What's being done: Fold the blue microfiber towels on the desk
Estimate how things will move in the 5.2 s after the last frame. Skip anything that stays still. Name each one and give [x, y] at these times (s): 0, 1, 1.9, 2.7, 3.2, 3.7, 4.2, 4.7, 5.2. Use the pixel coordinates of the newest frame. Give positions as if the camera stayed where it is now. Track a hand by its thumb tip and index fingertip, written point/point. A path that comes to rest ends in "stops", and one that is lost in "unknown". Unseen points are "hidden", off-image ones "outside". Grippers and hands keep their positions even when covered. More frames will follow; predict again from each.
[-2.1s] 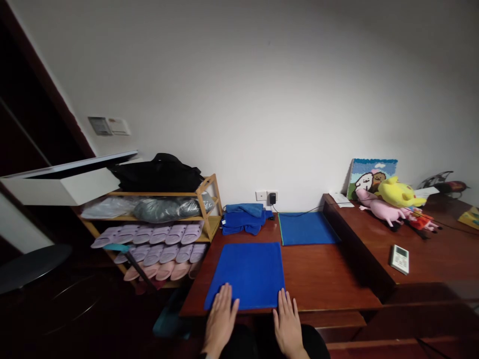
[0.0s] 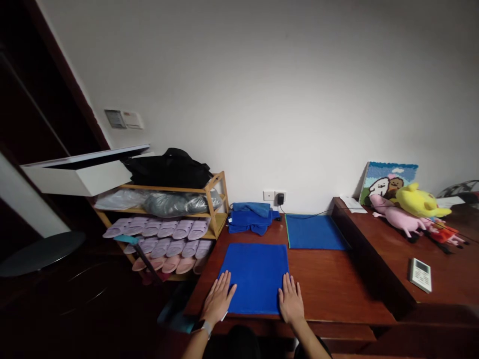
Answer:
left hand: [235, 287]/[230, 272] [267, 279]/[264, 265] [237, 283]/[232, 267] [256, 273]/[251, 261] unknown
right hand: [279, 290]/[284, 276] [280, 278]/[282, 266] [279, 272]/[283, 262] [280, 272]/[283, 261] [279, 264]/[282, 254] [280, 260]/[281, 252] [280, 259]/[283, 251] [278, 258]/[282, 250] [278, 263]/[280, 252]

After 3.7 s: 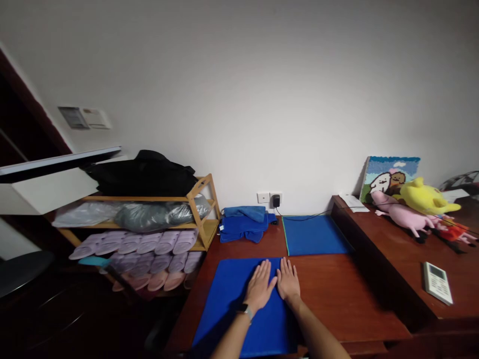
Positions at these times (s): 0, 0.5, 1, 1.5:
left hand: [272, 279]/[269, 263] [248, 272]/[243, 259] [234, 269]/[227, 258] [281, 276]/[279, 261]

